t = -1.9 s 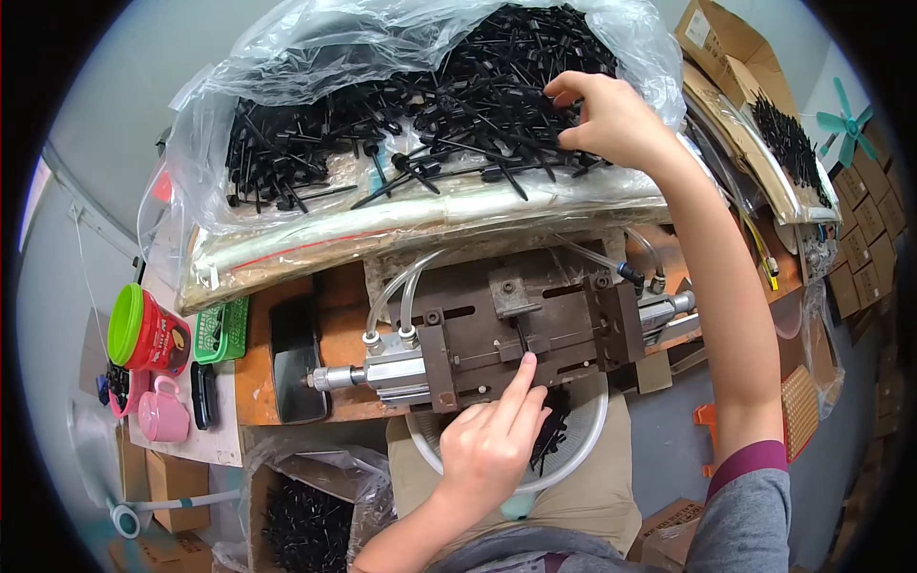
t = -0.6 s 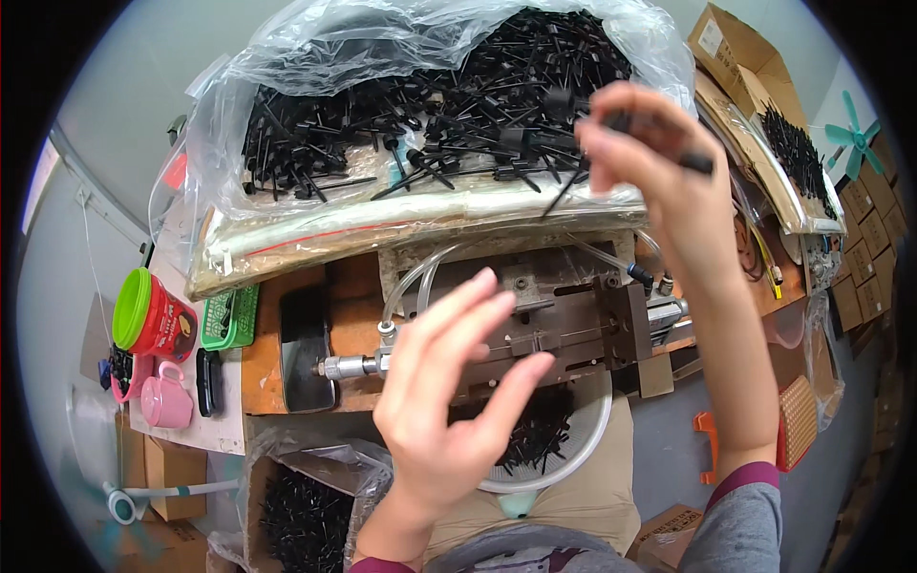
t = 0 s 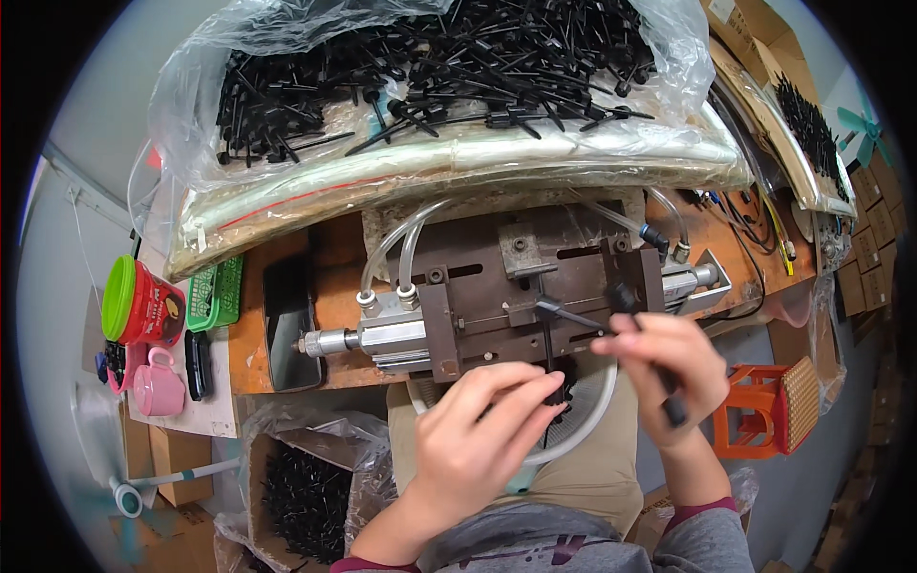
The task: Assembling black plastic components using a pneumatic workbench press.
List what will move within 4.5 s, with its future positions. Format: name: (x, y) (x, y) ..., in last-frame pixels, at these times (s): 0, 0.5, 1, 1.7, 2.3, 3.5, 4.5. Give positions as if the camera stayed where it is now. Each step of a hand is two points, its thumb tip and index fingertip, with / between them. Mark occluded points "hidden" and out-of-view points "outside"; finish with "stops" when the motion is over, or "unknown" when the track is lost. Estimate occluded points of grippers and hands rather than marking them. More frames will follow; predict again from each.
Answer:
bunch of black plastic stems: (630, 327) (670, 314) (679, 316) (675, 319) (645, 368) (597, 347) (541, 337)
black plastic stem with cap: (549, 351) (534, 307) (539, 329) hidden hidden hidden hidden
black plastic stem with cap: hidden hidden (571, 442) (536, 315) (538, 329) hidden hidden
black plastic stem with cap: hidden hidden hidden hidden (583, 406) (531, 297) hidden
left hand: (547, 410)/(548, 378) (542, 386)/(542, 361) (572, 460)/(578, 412) (549, 381)/(545, 359) (582, 437)/(586, 384) (538, 366)/(535, 339) (431, 76)/(424, 65)
right hand: (619, 347)/(616, 336) (668, 331)/(675, 316) (654, 336)/(647, 313) (680, 328)/(646, 326) (630, 385)/(605, 395) (583, 385)/(601, 360) (593, 119)/(601, 92)

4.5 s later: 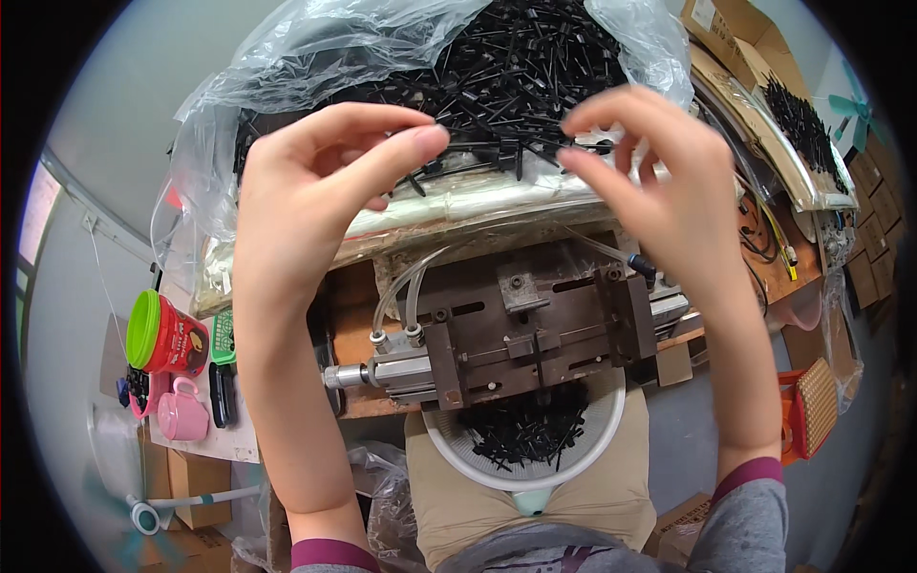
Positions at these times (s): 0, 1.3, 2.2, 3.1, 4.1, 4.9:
bunch of black plastic stems: hidden (570, 61) (609, 301) (635, 329) (642, 321) (654, 312)
black plastic stem with cap: hidden hidden (574, 372) (536, 340) hidden hidden
left hand: (428, 140)/(423, 126) (550, 406)/(548, 385) (552, 444)/(562, 414) (565, 418)/(553, 380) (555, 414)/(554, 378) (554, 410)/(552, 387)
right hand: (578, 162)/(584, 135) (558, 47)/(557, 45) (603, 304)/(589, 290) (638, 328)/(634, 312) (643, 321)/(639, 305) (656, 312)/(648, 297)

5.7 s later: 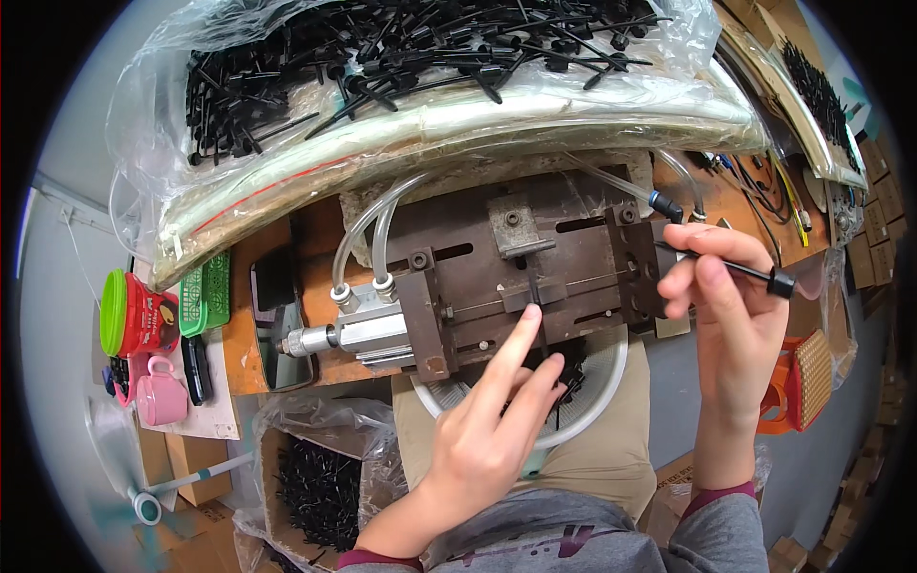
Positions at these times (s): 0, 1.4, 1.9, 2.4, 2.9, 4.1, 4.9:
bunch of black plastic stems: (731, 266) (530, 282) hidden hidden hidden hidden hidden
black plastic stem with cap: hidden (496, 38) (553, 223) (529, 285) hidden hidden hidden
bunch of black plastic stems: hidden hidden hidden (531, 2) (627, 30) (657, 299) (684, 343)
left hand: (553, 394)/(552, 362) (508, 46)/(466, 25) (550, 330)/(557, 279) (545, 372)/(542, 349) (561, 371)/(545, 318) (557, 374)/(549, 346) (543, 376)/(545, 347)
right hand: (706, 258)/(688, 231) (547, 371)/(559, 352) (544, 54)/(509, 23) (535, 31)/(533, 14) (612, 11)/(583, 12) (640, 311)/(632, 270) (668, 432)/(683, 287)

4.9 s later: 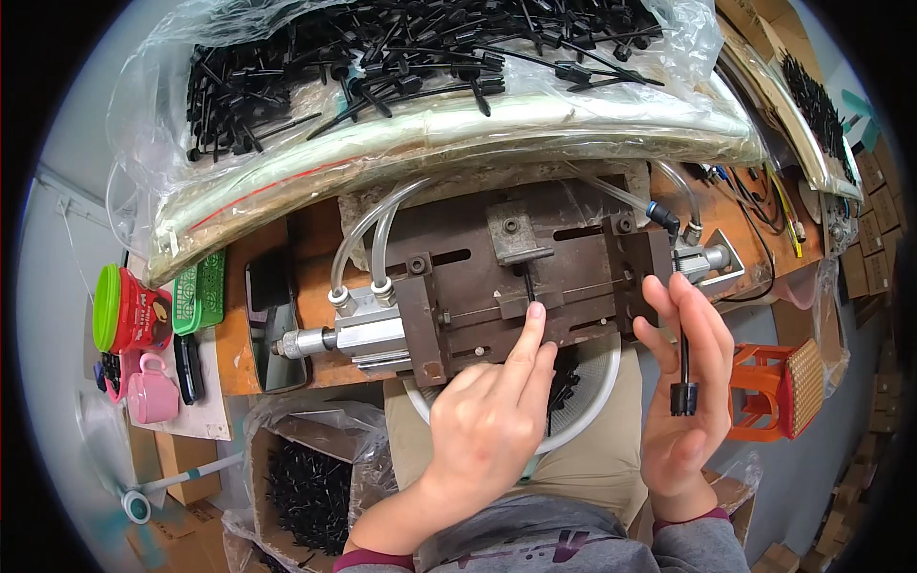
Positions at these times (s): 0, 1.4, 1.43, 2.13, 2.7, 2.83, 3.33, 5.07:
bunch of black plastic stems: (682, 351) (536, 306) (534, 307) (523, 294) (528, 292) (532, 292) hidden hidden
left hand: (540, 382)/(543, 353) outside outside outside (503, 544)/(522, 551) (506, 537)/(521, 539) (509, 510)/(541, 507) (491, 0)/outside
right hand: (666, 438)/(681, 296) (553, 399)/(558, 374) (552, 398)/(556, 373) (547, 383)/(547, 360) (555, 379)/(554, 367) (550, 380)/(552, 367) (401, 49)/(375, 44) outside

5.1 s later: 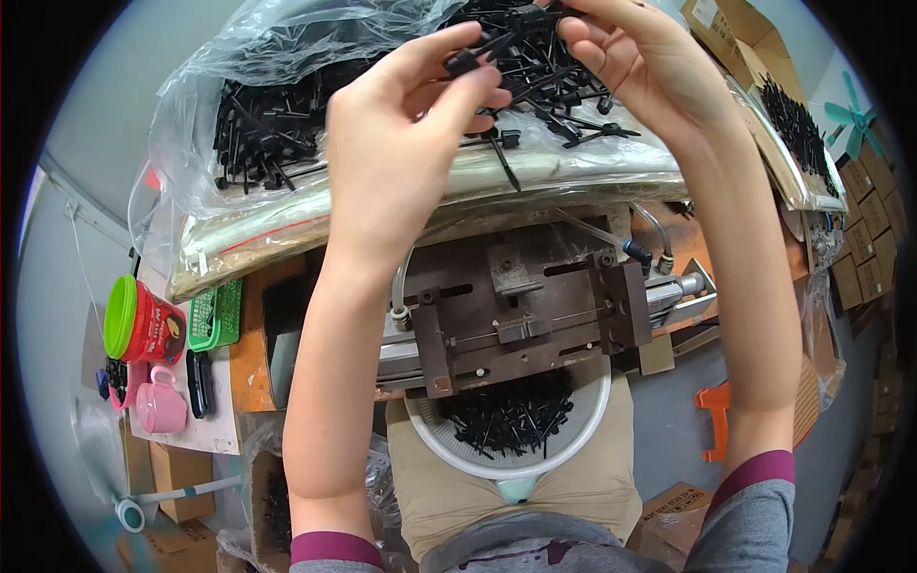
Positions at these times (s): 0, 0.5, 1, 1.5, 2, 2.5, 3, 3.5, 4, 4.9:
black plastic stem with cap: (484, 50) (521, 286) (522, 321) (527, 321) hidden hidden hidden hidden hidden hidden
bunch of black plastic stems: (552, 29) (598, 52) (648, 261) (671, 389) (650, 392) (643, 357) (634, 368) (641, 358) (634, 368) (630, 363)
black plastic stem with cap: hidden hidden hidden hidden (586, 412) (524, 327) (528, 332) hidden hidden hidden
left hand: (496, 78)/(473, 38) (524, 383)/(533, 346) (529, 397)/(532, 374) (556, 427)/(519, 341) (562, 466)/(570, 425) (527, 408)/(534, 383) (546, 419)/(556, 377) (537, 410)/(537, 387) (561, 422)/(572, 390) (535, 399)/(536, 374)
right hand: outside (670, 22)/(646, 17) (689, 193)/(656, 182) (683, 345)/(662, 332) (664, 353)/(645, 343) (665, 328)/(653, 318) (636, 358)/(636, 346) (648, 342)/(640, 329) (617, 363)/(612, 350) (615, 414)/(632, 373)

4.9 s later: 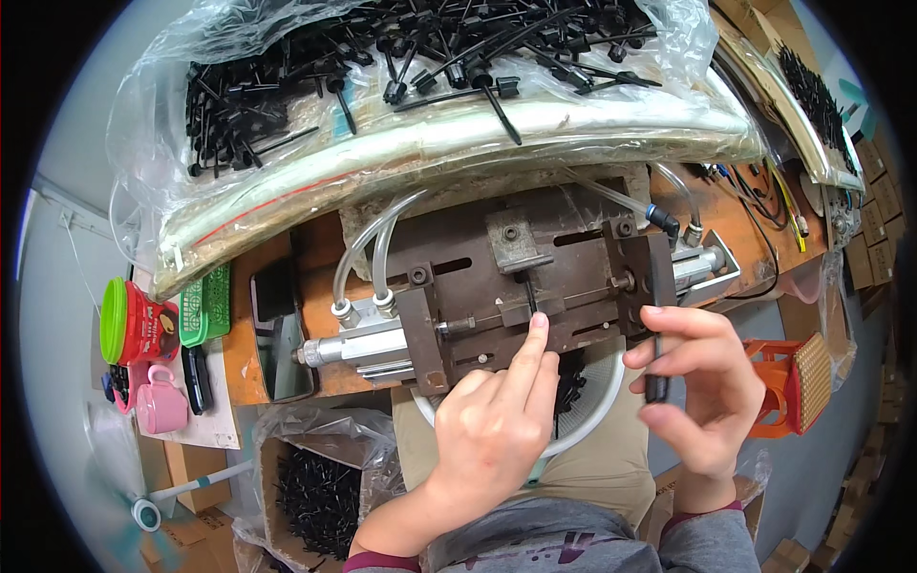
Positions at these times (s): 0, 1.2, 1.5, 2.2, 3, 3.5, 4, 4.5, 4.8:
bunch of black plastic stems: (658, 358) (532, 345) hidden hidden hidden hidden hidden hidden hidden
black plastic stem with cap: hidden (342, 20) (481, 236) (554, 291) (534, 292) (540, 315) hidden hidden hidden
bunch of black plastic stems: hidden hidden (444, 29) (421, 50) (587, 26) (629, 322) (690, 317) (652, 390) (625, 424)
black plastic stem with cap: hidden hidden hidden hidden hidden (550, 391) (534, 310) (533, 320) (533, 320)
left hand: (544, 387)/(545, 360) (354, 11)/(331, 16) (508, 355)/(484, 294) (564, 380)/(558, 359) (552, 379)/(547, 360) (553, 427)/(524, 342) (544, 394)/(546, 369) (576, 417)/(577, 377) (585, 450)/(593, 396)
right hand: (635, 413)/(657, 367) (560, 198)/(568, 160) (470, 36)/(444, 21) (444, 51)/(410, 32) (578, 30)/(570, 12) (599, 363)/(593, 309) (646, 335)/(681, 288) (626, 401)/(632, 379) (601, 435)/(589, 414)

